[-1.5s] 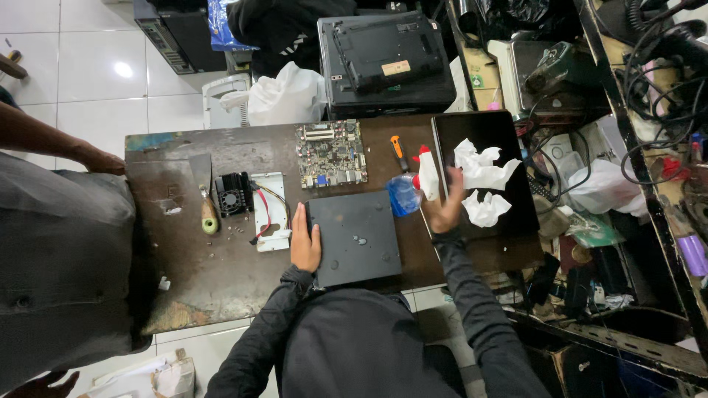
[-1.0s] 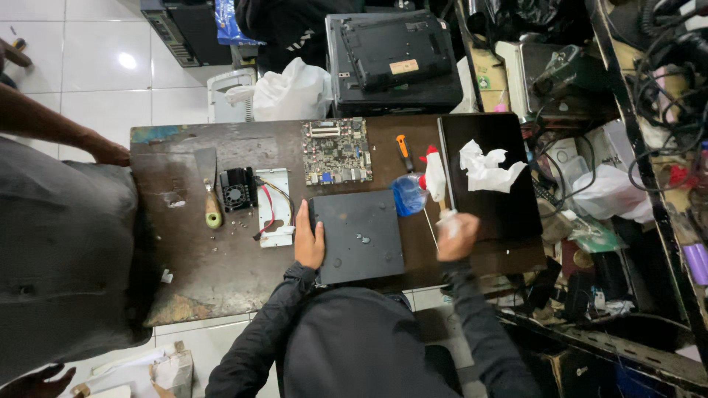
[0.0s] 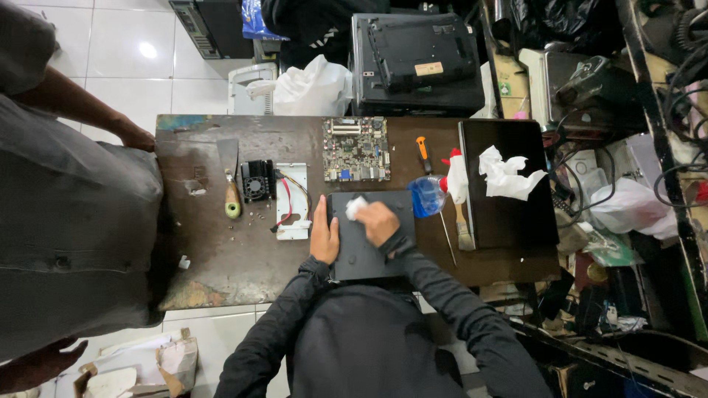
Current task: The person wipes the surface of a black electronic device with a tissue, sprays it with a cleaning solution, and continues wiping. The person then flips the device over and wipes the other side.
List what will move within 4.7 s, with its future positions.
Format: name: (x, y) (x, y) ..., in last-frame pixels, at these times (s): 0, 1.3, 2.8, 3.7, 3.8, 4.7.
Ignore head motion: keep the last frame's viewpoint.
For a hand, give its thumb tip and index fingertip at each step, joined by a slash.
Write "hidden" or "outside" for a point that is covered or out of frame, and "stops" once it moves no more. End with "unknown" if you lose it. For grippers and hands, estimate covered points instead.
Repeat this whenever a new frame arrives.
small crumpled white tissue: (356, 208) (344, 205) (345, 211) (343, 193) (345, 211) (345, 212)
right hand: (361, 214)/(353, 216) (343, 209)/(344, 212) (345, 218)/(347, 219) (344, 198)/(346, 199) (346, 218)/(347, 220) (348, 217)/(350, 218)

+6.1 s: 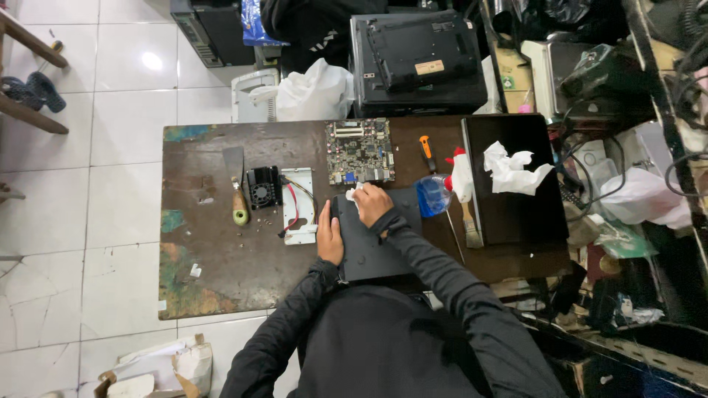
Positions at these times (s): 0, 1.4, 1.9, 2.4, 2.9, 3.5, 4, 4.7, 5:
small crumpled white tissue: (353, 193) (380, 226) (393, 213) (396, 208) (396, 202) (393, 211) (396, 204) (409, 243) (406, 243)
left hand: (334, 219)/(329, 200) (352, 217)/(328, 195) (353, 218)/(330, 195) (353, 218)/(330, 193) (352, 217)/(329, 193) (352, 217)/(329, 193) (352, 217)/(329, 193) (350, 218)/(328, 193) (346, 223)/(328, 198)
right hand: (353, 197)/(354, 197) (379, 230)/(379, 231) (394, 214)/(397, 218) (395, 212)/(397, 211) (395, 205)/(396, 204) (394, 213)/(394, 212) (398, 207)/(399, 206) (413, 238)/(413, 233) (407, 243)/(408, 240)

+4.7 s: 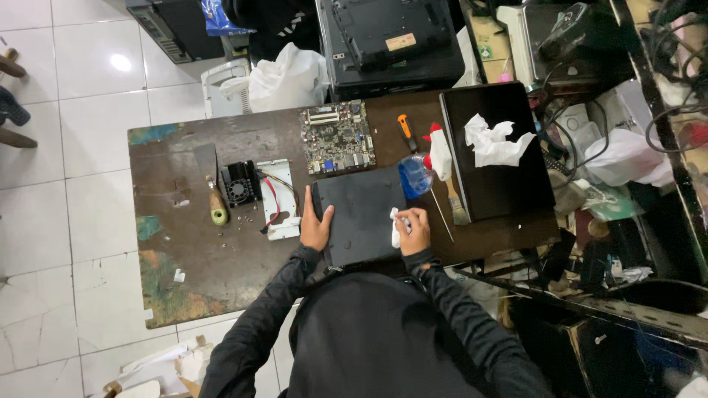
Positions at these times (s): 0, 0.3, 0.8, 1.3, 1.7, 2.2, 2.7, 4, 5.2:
small crumpled white tissue: (395, 227) (392, 228) (368, 198) (358, 204) (332, 206) (317, 188) (360, 188) (385, 236) (380, 213)
left hand: (332, 207)/(307, 184) (328, 213)/(307, 190) (328, 214)/(309, 193) (328, 213)/(307, 193) (316, 211)/(308, 193) (315, 210)/(308, 193) (315, 218)/(307, 203) (317, 217)/(311, 199) (386, 241)/(371, 193)
right hand: (398, 221)/(398, 217) (392, 228)/(393, 224) (369, 196)/(370, 195) (351, 205)/(357, 208) (331, 207)/(335, 209) (319, 191)/(322, 192) (358, 186)/(364, 187) (382, 238)/(380, 238) (381, 211)/(387, 213)

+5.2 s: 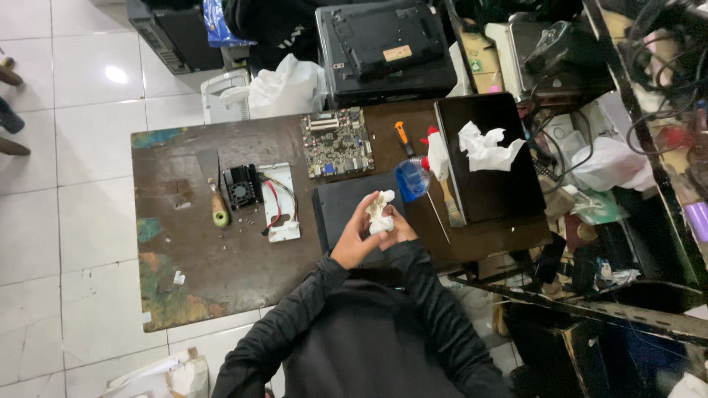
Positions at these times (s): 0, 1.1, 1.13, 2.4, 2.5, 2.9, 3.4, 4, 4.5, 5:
small crumpled white tissue: (381, 212) (347, 204) (347, 206) (363, 208) (364, 210) (364, 212) stops
blue spray bottle with white and red trigger: (423, 171) (423, 171) (425, 172) (409, 260) (409, 261) (409, 262) (411, 263) (432, 234) (431, 173) (425, 174)
left hand: (388, 237)/(373, 191) (336, 196)/(348, 190) (337, 200)/(348, 190) (351, 201)/(369, 196) (354, 203)/(369, 198) (360, 207)/(369, 200) (361, 208)/(370, 201) (358, 207)/(365, 201) stops
right hand: (381, 212)/(386, 214) (422, 183)/(459, 157) (420, 181)/(458, 153) (382, 248)/(380, 228) (380, 247)/(382, 230) (381, 249)/(381, 231) (382, 248)/(382, 229) (415, 216)/(424, 190) (418, 162)/(435, 139) (407, 166)/(432, 143)

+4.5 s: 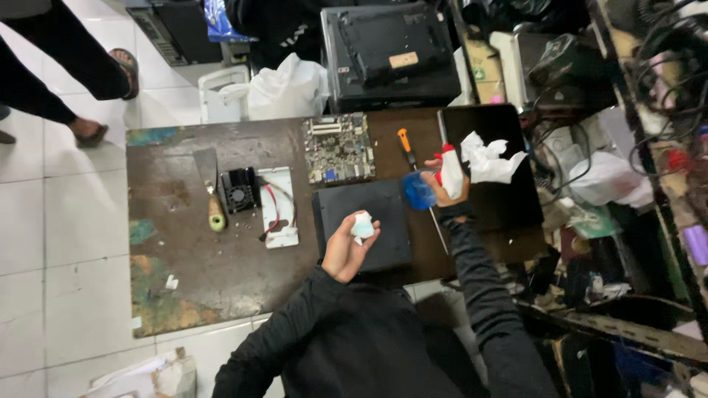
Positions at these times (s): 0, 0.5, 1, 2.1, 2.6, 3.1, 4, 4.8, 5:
small crumpled white tissue: (363, 227) (364, 228) (378, 248) (388, 200) (374, 222) (368, 254) (357, 230) (318, 255) (330, 265)
left hand: (353, 218)/(362, 212) (358, 219)/(364, 214) (383, 244)/(372, 220) (330, 237)/(321, 217) (328, 238)/(320, 218) (324, 235)/(306, 218) (324, 232)/(308, 214) (303, 228)/(295, 215) (307, 227)/(297, 213)
right hand: (420, 173)/(437, 151) (408, 176)/(434, 154) (394, 242)/(384, 231) (393, 208)/(387, 199) (381, 224)/(378, 222) (376, 262)/(374, 260) (365, 237)/(360, 232) (326, 258)/(320, 257) (341, 269)/(335, 268)

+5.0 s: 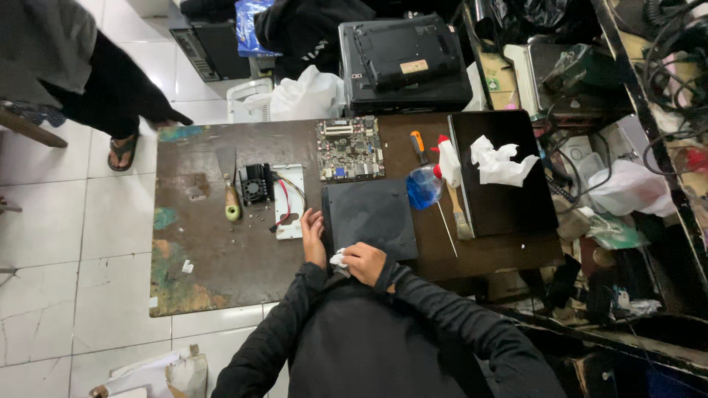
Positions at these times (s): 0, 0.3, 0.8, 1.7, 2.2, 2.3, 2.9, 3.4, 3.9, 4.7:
small crumpled white tissue: (338, 259) (380, 218) (372, 195) (397, 196) (375, 179) (377, 183) (408, 244) (404, 225) (396, 248) (382, 235)
left hand: (318, 222)/(310, 209) (330, 227)/(321, 212) (333, 221)/(323, 205) (331, 223)/(323, 206) (329, 221)/(322, 206) (330, 222)/(322, 205) (330, 220)/(322, 203) (329, 221)/(321, 205) (329, 220)/(321, 204) (345, 216)/(336, 196)
right hand: (348, 263)/(343, 262) (386, 225)/(383, 221) (380, 201)/(377, 197) (399, 204)/(398, 200) (379, 185)/(376, 184) (379, 191)/(378, 191) (409, 250)/(406, 247) (407, 233)/(405, 230) (399, 257)/(397, 254) (390, 241)/(384, 239)

